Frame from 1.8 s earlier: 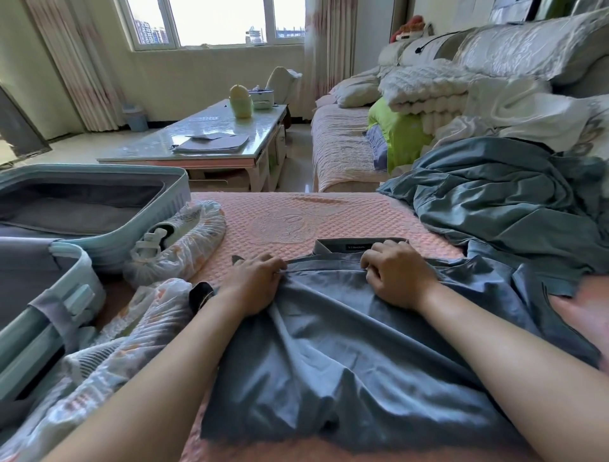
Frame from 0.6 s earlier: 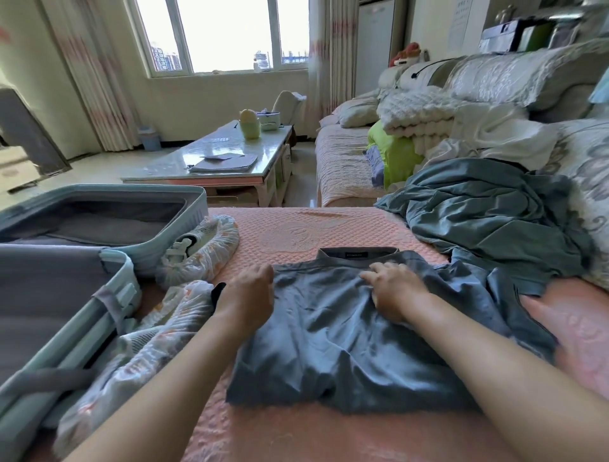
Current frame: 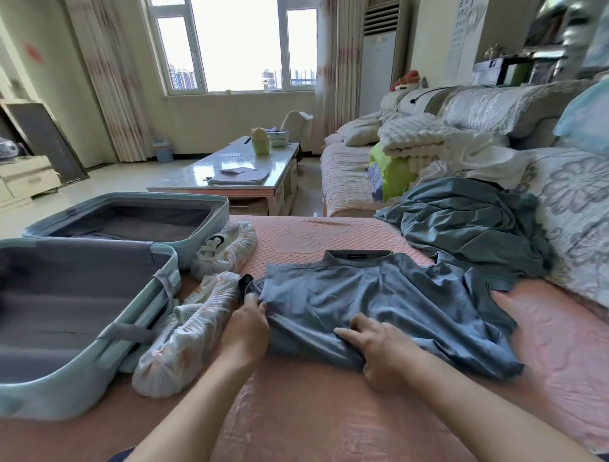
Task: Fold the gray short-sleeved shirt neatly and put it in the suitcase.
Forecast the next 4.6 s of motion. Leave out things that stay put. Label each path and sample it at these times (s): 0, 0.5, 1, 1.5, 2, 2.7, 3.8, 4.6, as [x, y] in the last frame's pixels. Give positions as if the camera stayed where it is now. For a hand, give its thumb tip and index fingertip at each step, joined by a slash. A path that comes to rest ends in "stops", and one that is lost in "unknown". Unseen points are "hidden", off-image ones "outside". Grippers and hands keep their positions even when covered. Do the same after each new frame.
blue-gray short-sleeved shirt: [366, 310] [361, 314] [360, 329] [365, 330] [364, 330] [366, 334] [355, 318] [335, 323]
left hand: [259, 303]/[260, 311] [296, 380]/[318, 344] [292, 359]/[294, 368] [455, 350]/[455, 317] [438, 313]/[438, 301] [422, 292]/[416, 274] [395, 312]/[429, 308] [340, 354]/[334, 347]
right hand: [365, 363]/[335, 326] [400, 367]/[354, 327] [417, 353]/[394, 336] [497, 358]/[490, 336] [471, 295]/[463, 293] [469, 286]/[468, 275] [441, 255]/[445, 255] [376, 329]/[364, 289]

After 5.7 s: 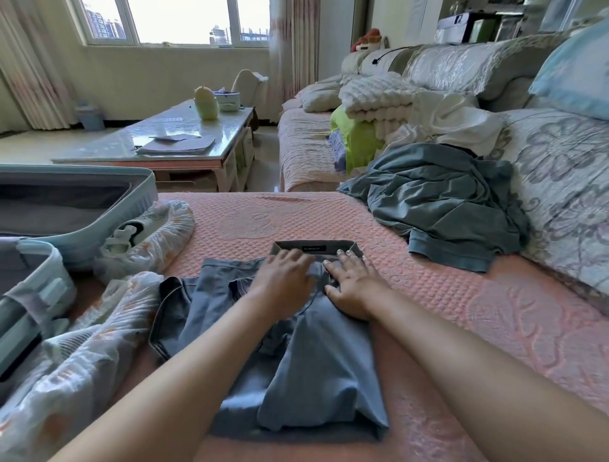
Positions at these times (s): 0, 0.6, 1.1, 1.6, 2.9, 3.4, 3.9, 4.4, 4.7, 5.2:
blue-gray short-sleeved shirt: [300, 343] [286, 341] [278, 344] [282, 333] [323, 332] [321, 342] [333, 339] [334, 336] [333, 341] [326, 338]
left hand: [310, 271]/[312, 251] [316, 418]/[311, 357] [314, 428]/[281, 424] [269, 413]/[276, 342] [347, 396]/[381, 375] [276, 315]/[296, 283] [322, 288]/[339, 252] [332, 437]/[327, 360] [299, 427]/[299, 416] [297, 276]/[297, 274]
right hand: [325, 284]/[327, 256] [326, 371]/[318, 308] [358, 438]/[332, 399] [287, 368]/[284, 326] [362, 305]/[350, 282] [300, 337]/[303, 290] [381, 312]/[396, 300] [377, 417]/[358, 376] [375, 412]/[370, 409] [345, 266]/[344, 256]

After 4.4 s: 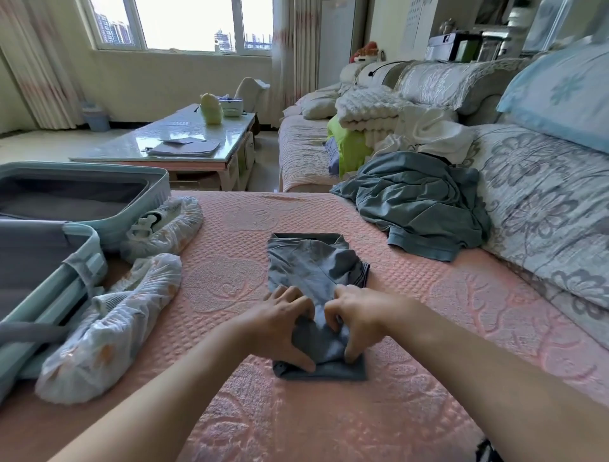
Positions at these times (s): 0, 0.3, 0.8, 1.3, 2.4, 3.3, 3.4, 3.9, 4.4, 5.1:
blue-gray short-sleeved shirt: [317, 300] [316, 303] [313, 310] [315, 319] [312, 304] [314, 313] [314, 313] [313, 308] stops
left hand: [312, 370]/[311, 319] [288, 365]/[288, 357] [290, 258]/[290, 257] [295, 265]/[287, 242] [268, 367]/[270, 356] [326, 272]/[325, 255] [328, 273]/[327, 254] [344, 332]/[341, 280] [367, 319]/[364, 299] [288, 276]/[282, 291]
right hand: [347, 359]/[335, 331] [345, 354]/[342, 352] [330, 252]/[330, 245] [332, 248]/[339, 251] [329, 349]/[323, 344] [375, 284]/[388, 276] [378, 281]/[381, 271] [361, 288]/[355, 292] [379, 270]/[374, 268] [311, 252]/[309, 247]

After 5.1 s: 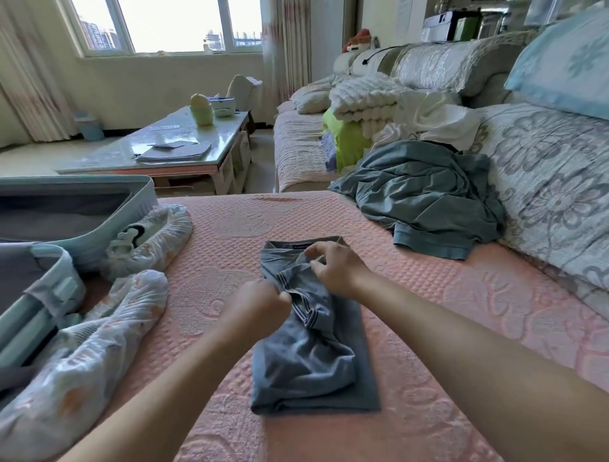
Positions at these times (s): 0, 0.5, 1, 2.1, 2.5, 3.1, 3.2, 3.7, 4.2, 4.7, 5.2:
blue-gray short-sleeved shirt: [309, 326] [309, 327] [303, 322] [309, 284] [305, 281] [310, 297] [310, 312] [320, 300] [309, 304] [299, 330] [289, 337]
left hand: [282, 290]/[277, 307] [307, 324]/[300, 279] [293, 427]/[298, 329] [315, 311]/[314, 282] [312, 323]/[301, 276] [276, 304]/[281, 295] [276, 300]/[281, 292] [316, 293]/[320, 274] [315, 336]/[302, 270] [259, 309]/[276, 283] [283, 294]/[260, 279]
right hand: [308, 260]/[305, 254] [311, 314]/[308, 280] [317, 412]/[301, 330] [331, 271]/[331, 268] [324, 327]/[316, 280] [344, 306]/[337, 308] [349, 304]/[343, 308] [339, 270]/[345, 270] [314, 288]/[310, 267] [300, 315]/[323, 311] [284, 320]/[289, 286]

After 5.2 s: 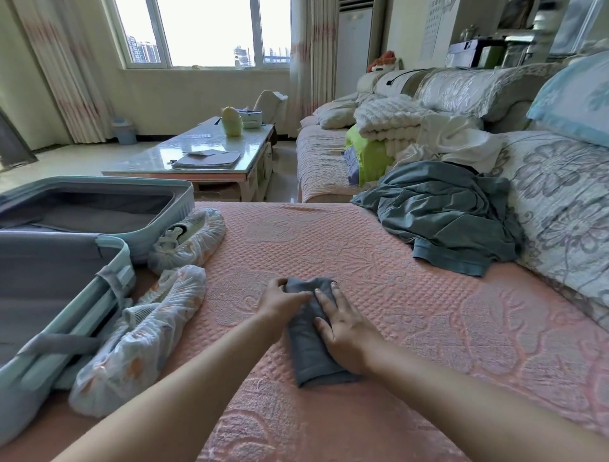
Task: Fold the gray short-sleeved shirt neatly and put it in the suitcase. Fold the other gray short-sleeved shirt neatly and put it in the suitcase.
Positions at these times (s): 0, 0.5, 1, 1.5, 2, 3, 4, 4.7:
blue-gray short-sleeved shirt: [316, 333] [311, 326] [304, 318] [318, 342] [286, 329] outside outside outside
left hand: [313, 294]/[291, 280] [289, 294]/[290, 272] [268, 279]/[280, 250] [316, 370]/[309, 308] [271, 334]/[276, 317] outside outside [299, 208]/[302, 210]
right hand: [313, 317]/[318, 287] [308, 310]/[318, 281] [312, 314]/[304, 306] [326, 367]/[322, 303] [313, 327]/[291, 306] outside outside [324, 226]/[318, 227]

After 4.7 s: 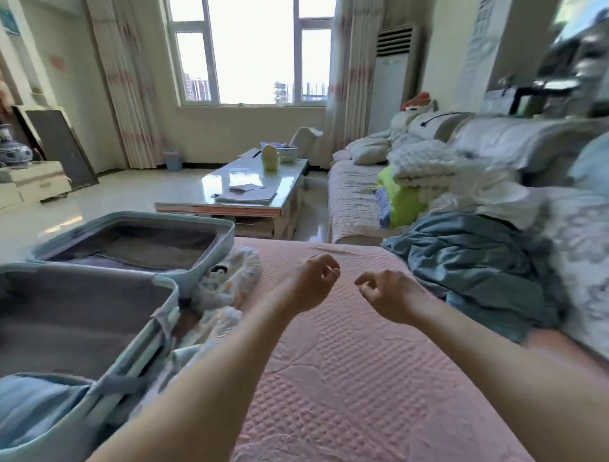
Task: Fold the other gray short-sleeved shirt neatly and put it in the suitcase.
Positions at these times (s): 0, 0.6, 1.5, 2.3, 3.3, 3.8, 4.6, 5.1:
green-gray short-sleeved shirt: [471, 271] [471, 271] [457, 299] [385, 341] [386, 384] [374, 381] [373, 340] [355, 306]
left hand: [338, 268]/[340, 269] [481, 286]/[479, 271] [431, 299]/[434, 307] [367, 396]/[377, 379] [351, 330]/[357, 324] [285, 338]/[292, 314] [318, 296]/[320, 290] [348, 288]/[355, 260]
right hand: [360, 286]/[354, 284] [513, 305]/[502, 269] [460, 316]/[457, 319] [452, 380]/[426, 367] [401, 326]/[388, 329] [378, 342]/[367, 341] [417, 310]/[427, 317] [381, 302]/[380, 268]

